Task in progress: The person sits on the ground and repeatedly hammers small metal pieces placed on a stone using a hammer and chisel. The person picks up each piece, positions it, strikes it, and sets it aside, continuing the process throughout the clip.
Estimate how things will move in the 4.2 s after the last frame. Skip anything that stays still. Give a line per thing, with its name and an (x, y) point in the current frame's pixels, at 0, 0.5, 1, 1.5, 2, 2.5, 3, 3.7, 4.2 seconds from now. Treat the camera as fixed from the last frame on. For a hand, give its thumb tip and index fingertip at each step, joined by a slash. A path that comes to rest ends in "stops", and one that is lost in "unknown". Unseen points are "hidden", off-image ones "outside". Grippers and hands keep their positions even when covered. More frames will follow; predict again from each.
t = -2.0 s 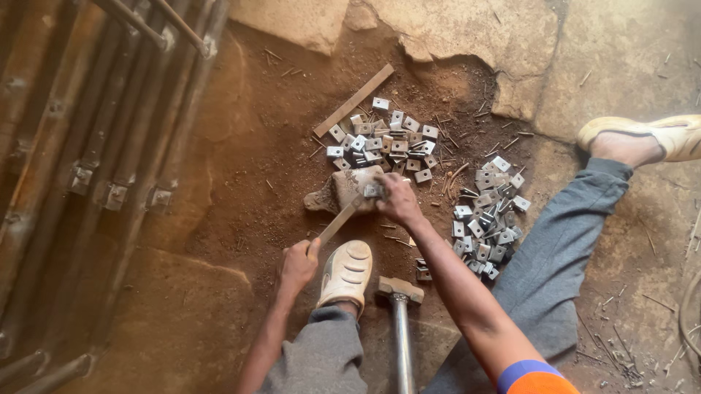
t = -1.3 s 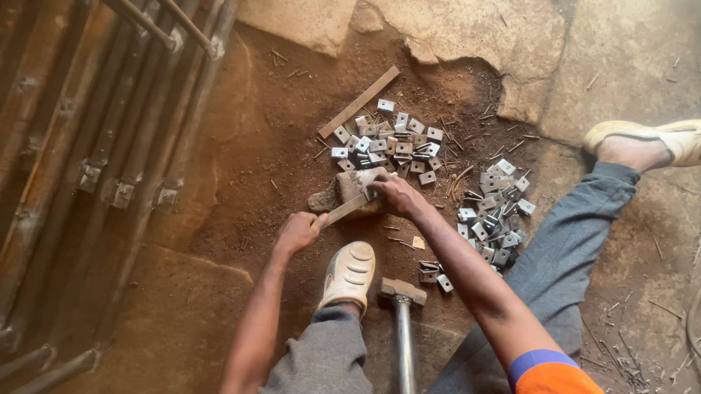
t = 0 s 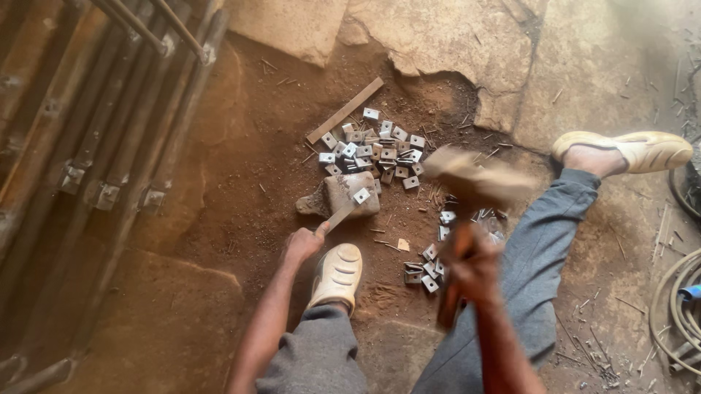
sledgehammer with steel handle: (466, 213) (390, 205) (465, 180) (454, 154) (405, 191) (387, 199) (383, 206) (387, 199) (378, 205)
right hand: (441, 254)/(450, 247) (384, 223)/(394, 210) (416, 178)/(433, 169) (428, 194)/(443, 183) (399, 219)/(407, 198) (389, 220)/(393, 199) (389, 223)/(393, 203) (382, 226)/(393, 203) (384, 234)/(388, 216)

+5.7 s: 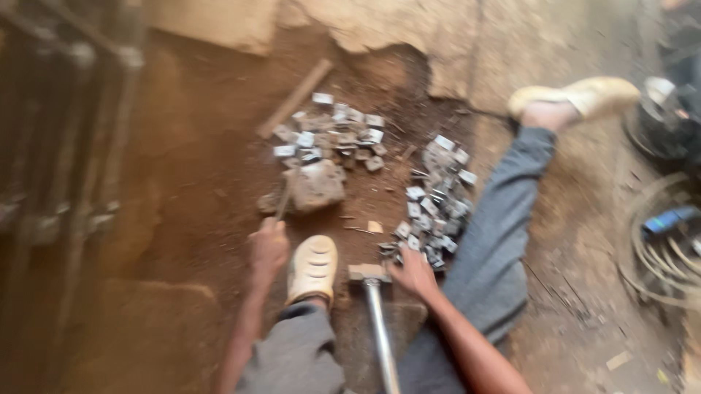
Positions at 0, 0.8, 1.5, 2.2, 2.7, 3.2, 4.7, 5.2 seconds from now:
sledgehammer with steel handle: (375, 304) (375, 304) (375, 304) (378, 291) (434, 146) (349, 175) (367, 130) (341, 148)
flat metal bar (chisel): (284, 201) (293, 215) (292, 204) (299, 196) (297, 197) (300, 208) (299, 198) (296, 200)
small metal bracket with hole: hidden (383, 188) (312, 171) (307, 174) stops
left hand: (280, 222)/(278, 226) (278, 236)/(276, 238) (278, 212)/(273, 231) (285, 208)/(278, 229) stops
right hand: (389, 266)/(401, 252) (384, 197)/(387, 196) (316, 177)/(312, 180) (365, 300)/(368, 302) (403, 197)/(416, 205) (345, 200)/(352, 187) (357, 170)/(369, 161) (347, 180)/(348, 162)

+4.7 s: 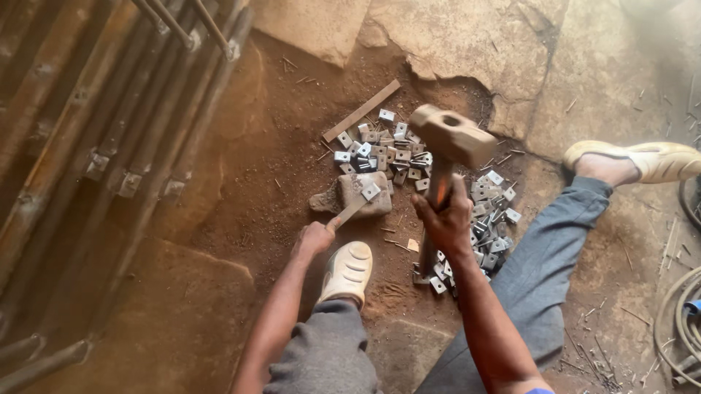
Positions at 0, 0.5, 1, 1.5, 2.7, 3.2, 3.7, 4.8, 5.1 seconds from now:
sledgehammer with steel handle: (444, 164) (414, 175) (415, 224) (406, 318) (406, 310) stops
flat metal bar (chisel): (350, 210) (347, 212) (349, 207) (348, 193) (332, 207) (337, 213) (343, 211) (347, 209) (352, 207)
small metal bracket with hole: (370, 190) (370, 190) (370, 190) (371, 166) hidden hidden hidden hidden hidden
small metal bracket with hole: hidden hidden hidden hidden (407, 207) (381, 186) stops
left hand: (338, 217)/(324, 232) (336, 216)/(323, 231) (338, 216)/(324, 231) (328, 220)/(325, 217) (316, 234)/(312, 237) (315, 236)/(311, 247) (321, 231)/(317, 245) (332, 216)/(316, 234) (336, 212)/(316, 225)
right hand: (420, 198)/(434, 192) (407, 205)/(413, 189) (407, 253)/(417, 238) (412, 328)/(428, 304) (399, 207)/(401, 208) (384, 192)/(384, 183) (376, 191)/(378, 189) (370, 202)/(369, 196) (404, 289)/(427, 278)

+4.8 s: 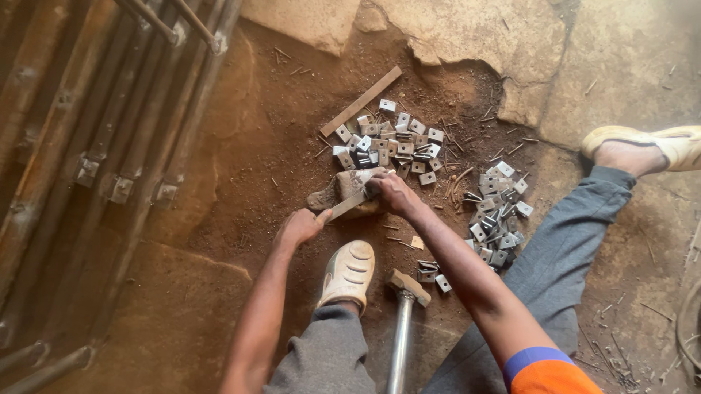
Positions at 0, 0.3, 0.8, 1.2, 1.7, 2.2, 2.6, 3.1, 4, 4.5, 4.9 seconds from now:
sledgehammer with steel handle: (404, 315) (404, 315) (430, 267) (633, 232) (468, 147) (408, 186) (454, 178) (480, 155) (400, 191) (394, 198) (416, 310)
left hand: (329, 213)/(314, 231) (333, 208)/(314, 221) (335, 209)/(319, 224) (337, 211)/(319, 225) (338, 210)/(322, 226) (338, 208)/(322, 222) (339, 210)/(323, 226) (340, 209)/(323, 223) (339, 207)/(322, 220) (339, 206)/(323, 221) (341, 213)/(334, 219)
right hand: (368, 196)/(368, 190) (405, 286)/(429, 274) (418, 301)/(423, 294) (448, 190)/(463, 187) (444, 187)/(462, 182) (410, 224)/(415, 203) (419, 192)/(436, 184) (437, 193)/(458, 185) (404, 217)/(410, 196) (401, 225)/(409, 202) (409, 342)/(414, 326)

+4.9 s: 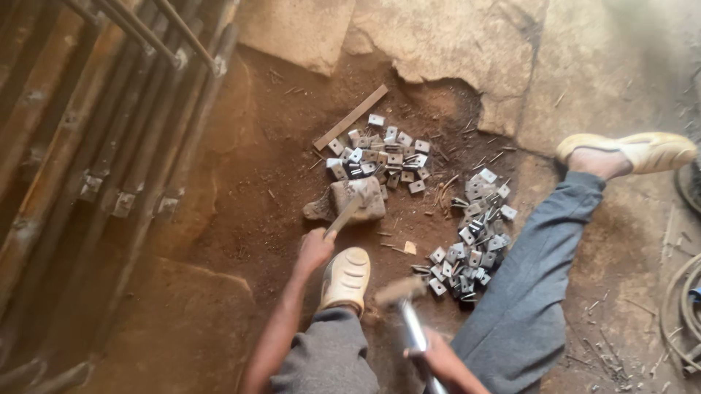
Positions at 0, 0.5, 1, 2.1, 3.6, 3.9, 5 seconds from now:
sledgehammer with steel handle: (410, 317) (402, 341) (412, 326) (415, 318) (413, 317) (423, 274) (479, 174)
flat metal bar (chisel): (343, 217) (329, 209) (337, 204) (336, 224) (344, 215) stops
small metal bracket with hole: hidden hidden hidden (383, 203) (363, 196) stops
left hand: (334, 228)/(327, 235) (322, 225)/(317, 230) (325, 231)/(321, 235) (314, 242)/(310, 250) (333, 221)/(314, 237) stops
right hand: (405, 352)/(409, 337) (401, 359)/(412, 326) (404, 345)/(413, 315) (385, 205)/(384, 200) (405, 340)/(405, 340) (414, 316)/(419, 303) (422, 194)/(438, 183)

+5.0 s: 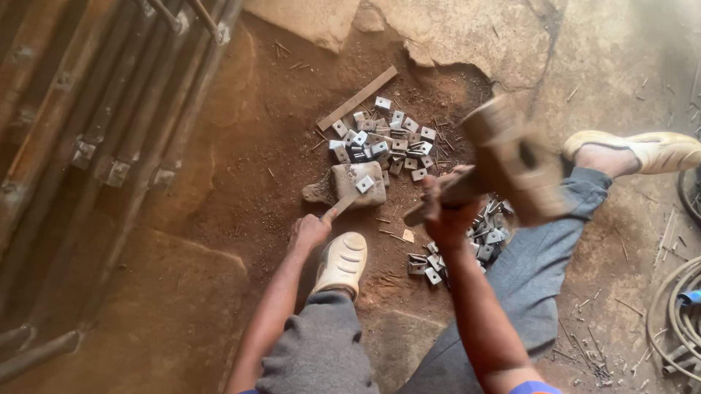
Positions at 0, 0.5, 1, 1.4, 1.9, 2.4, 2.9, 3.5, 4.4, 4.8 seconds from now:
sledgehammer with steel handle: (493, 175) (446, 152) (409, 180) (391, 201) (409, 185) (426, 185) (447, 174) (442, 183) (411, 320) (414, 320)
flat metal bar (chisel): (342, 205) (342, 204) (340, 210) (340, 205) (343, 203) (344, 202) (344, 203) (346, 204) (342, 180) (328, 190)
left hand: (334, 211)/(317, 227) (334, 209)/(315, 223) (333, 209)/(315, 223) (334, 206)/(315, 221) (336, 208)/(316, 223) (335, 208)/(315, 220) (335, 208)/(316, 222) (337, 208)/(319, 221) (325, 212)/(325, 200) (319, 215)/(313, 214)
right hand: (428, 189)/(445, 179) (422, 193)/(438, 182) (406, 211)/(413, 189) (394, 225)/(401, 203) (401, 213)/(408, 196) (398, 208)/(412, 195) (412, 204)/(429, 197) (409, 205)/(423, 200) (401, 348)/(409, 313) (399, 323)/(413, 295)

